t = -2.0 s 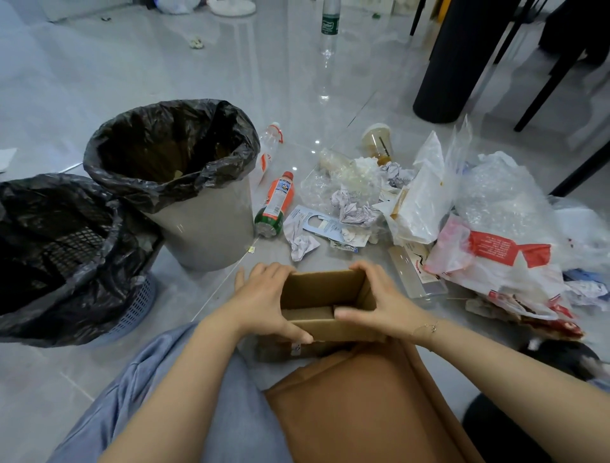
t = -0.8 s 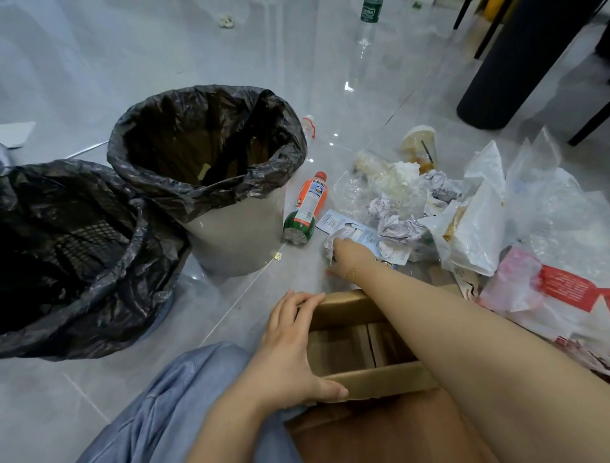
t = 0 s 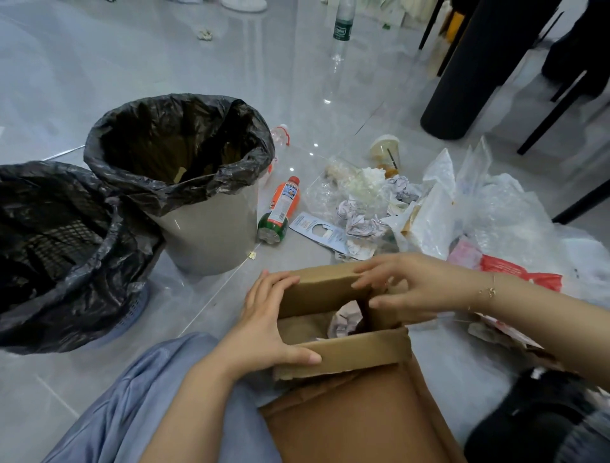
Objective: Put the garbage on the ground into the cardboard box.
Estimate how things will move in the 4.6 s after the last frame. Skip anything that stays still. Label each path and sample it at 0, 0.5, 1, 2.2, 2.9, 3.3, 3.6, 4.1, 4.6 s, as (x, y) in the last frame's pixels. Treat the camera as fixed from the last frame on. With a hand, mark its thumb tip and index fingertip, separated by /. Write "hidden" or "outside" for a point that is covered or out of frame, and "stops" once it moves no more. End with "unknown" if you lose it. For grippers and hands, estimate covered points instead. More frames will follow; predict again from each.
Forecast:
open cardboard box: (341, 323) (340, 309) (336, 302) (341, 310) (338, 323) (341, 321) (338, 318) (337, 324) (342, 335)
crumpled white paper: (366, 225) (356, 219) (371, 219) (300, 332) stops
small crumpled paper: (348, 208) (348, 208) (348, 208) (347, 216) (333, 314) stops
blue printed card: (320, 232) (320, 232) (320, 232) (320, 232) (320, 232) (320, 232) (322, 233) (341, 237) (316, 211)
white paper receipt: (359, 248) (359, 248) (359, 248) (359, 248) (359, 248) (359, 248) (362, 247) (367, 245) (386, 252)
silver blister pack: (347, 259) (347, 259) (347, 259) (347, 259) (347, 259) (347, 259) (342, 255) (367, 238) (393, 214)
left hand: (322, 359)/(302, 276) (314, 266)/(321, 262) (311, 267)/(320, 258) (304, 281)/(319, 271) (305, 281)/(316, 275) (305, 283)/(317, 271) (306, 280)/(317, 265) (303, 285)/(316, 276) (320, 271)/(304, 237)
right hand: (368, 301)/(348, 287) (367, 228)/(365, 214) (359, 225)/(359, 206) (344, 217)/(341, 213) (357, 293)/(351, 292) (364, 264)/(343, 240) (354, 257)/(344, 246) (373, 243)/(371, 243) (403, 241)/(394, 234)

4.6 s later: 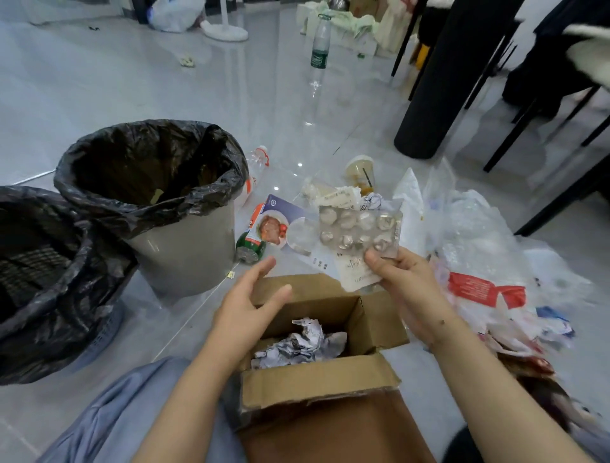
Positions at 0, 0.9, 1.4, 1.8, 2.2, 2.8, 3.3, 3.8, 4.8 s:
open cardboard box: (316, 342) (316, 342) (316, 342) (316, 342) (316, 342) (316, 342) (316, 342) (310, 342) (335, 342)
blue printed card: (288, 230) (245, 253) (231, 247) (252, 246) (304, 262) (323, 310) (312, 348) (318, 344) (318, 344)
white paper receipt: (353, 267) (294, 276) (283, 271) (298, 277) (351, 282) (308, 348) stops
silver blister pack: (358, 231) (355, 272) (340, 294) (315, 348) (315, 348) hidden hidden hidden hidden
long white plastic bag: (409, 192) (409, 192) (409, 192) (409, 192) (409, 192) (409, 192) (409, 192) (409, 192) (413, 226)
left hand: (291, 288)/(277, 255) (286, 302)/(263, 269) (272, 297)/(254, 264) (286, 302)/(267, 262) (288, 287)/(300, 283) (297, 304)/(306, 305) (300, 335)/(308, 314) (283, 287)/(280, 264) (299, 296)/(300, 279)
right hand: (368, 256)/(361, 250) (347, 295)/(342, 293) (358, 297)/(361, 302) (345, 293)/(339, 290) (366, 276)/(365, 278) (358, 286)/(357, 267) (334, 325)/(324, 308) (347, 286)/(340, 275) (441, 241)/(426, 230)

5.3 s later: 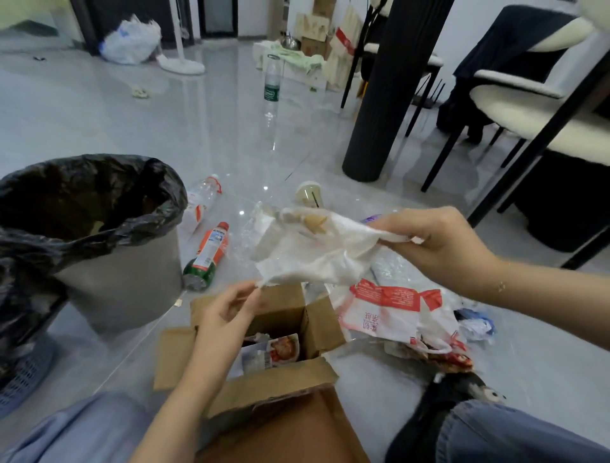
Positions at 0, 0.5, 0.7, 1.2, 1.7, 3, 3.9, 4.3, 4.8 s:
white wrapper with brown tape: (315, 246) (257, 308) (268, 304) (293, 296) (297, 306) (309, 281) (264, 261) (115, 170) (107, 202)
long white plastic bag: (348, 250) (270, 258) (271, 239) (264, 228) (245, 252) (242, 305) (282, 328) (263, 324) (263, 324)
left hand: (258, 291)/(265, 280) (249, 305)/(261, 293) (264, 313)/(265, 290) (270, 315)/(268, 287) (256, 303)/(279, 299) (219, 278)/(227, 304) (220, 290)/(214, 263) (66, 204)/(37, 175) (85, 198)/(69, 175)
right hand: (373, 240)/(360, 226) (357, 336)/(311, 330) (323, 315)/(318, 261) (320, 294)/(310, 284) (327, 312)/(314, 299) (334, 285)/(325, 270) (308, 280)/(285, 249) (249, 259)/(233, 263) (265, 271)/(251, 272)

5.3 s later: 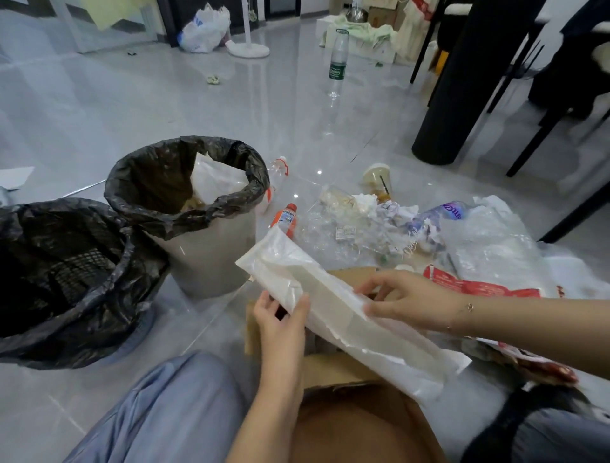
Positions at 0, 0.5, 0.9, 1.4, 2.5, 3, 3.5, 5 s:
long white plastic bag: (343, 310) (346, 323) (369, 329) (357, 311) (353, 317) (345, 280) (334, 332) (328, 331)
left hand: (306, 295)/(276, 284) (330, 305)/(325, 292) (339, 292)/(357, 292) (339, 302)/(345, 289) (357, 321)/(345, 292) (326, 303)/(314, 282) (289, 330)/(315, 313) (311, 346)/(322, 344)
right hand: (361, 304)/(351, 292) (372, 303)/(365, 285) (374, 299)/(363, 285) (377, 294)/(355, 271) (364, 288)/(348, 282) (364, 275)/(361, 266) (338, 321)/(330, 317) (364, 335)/(330, 327)

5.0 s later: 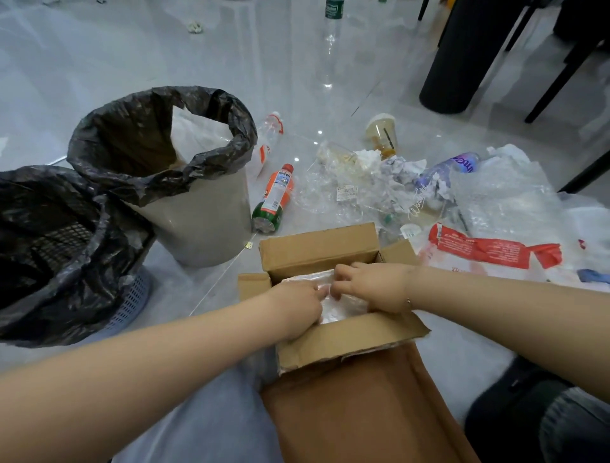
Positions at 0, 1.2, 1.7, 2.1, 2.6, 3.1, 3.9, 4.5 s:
open cardboard box: (332, 301) (332, 301) (332, 283) (307, 270) stops
long white plastic bag: (329, 296) (343, 288) (313, 267) stops
red and white plastic wrapper: (491, 256) (491, 256) (477, 269) (460, 263) (468, 269) (492, 231) (434, 300) (441, 310)
left hand: (311, 312)/(323, 309) (321, 299)/(329, 289) (391, 321)/(383, 289) (441, 264)/(446, 220) (452, 238)/(471, 225) (513, 234)/(473, 216) (440, 298)/(442, 287) (469, 323)/(459, 310)
right hand: (366, 299)/(331, 292) (387, 299)/(361, 295) (499, 269)/(463, 248) (517, 265)/(506, 247) (497, 264)/(507, 227) (537, 244)/(532, 241) (480, 280)/(468, 270) (480, 291)/(485, 266)

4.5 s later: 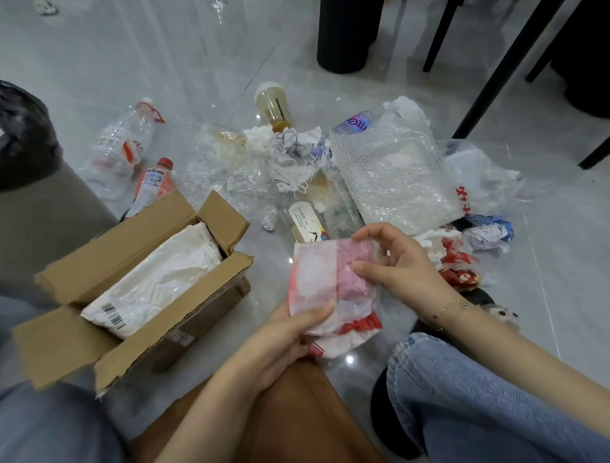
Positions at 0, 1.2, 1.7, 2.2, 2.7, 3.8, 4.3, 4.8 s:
red and white plastic wrapper: (334, 291) (318, 295) (161, 254) (182, 267) (210, 306) (192, 282) (208, 276) (208, 276)
left hand: (340, 307)/(340, 290) (298, 288)/(295, 264) (125, 258)/(93, 243) (135, 276)/(131, 266) (157, 305)/(181, 292) (209, 311)/(196, 274) (207, 314)/(209, 270) (201, 281)/(182, 232)
right hand: (353, 267)/(353, 238) (356, 261)/(331, 267) (186, 243)/(178, 190) (172, 244)/(157, 250) (194, 298)/(191, 305) (275, 220)/(259, 205) (306, 270)/(325, 226) (310, 270)/(323, 225)

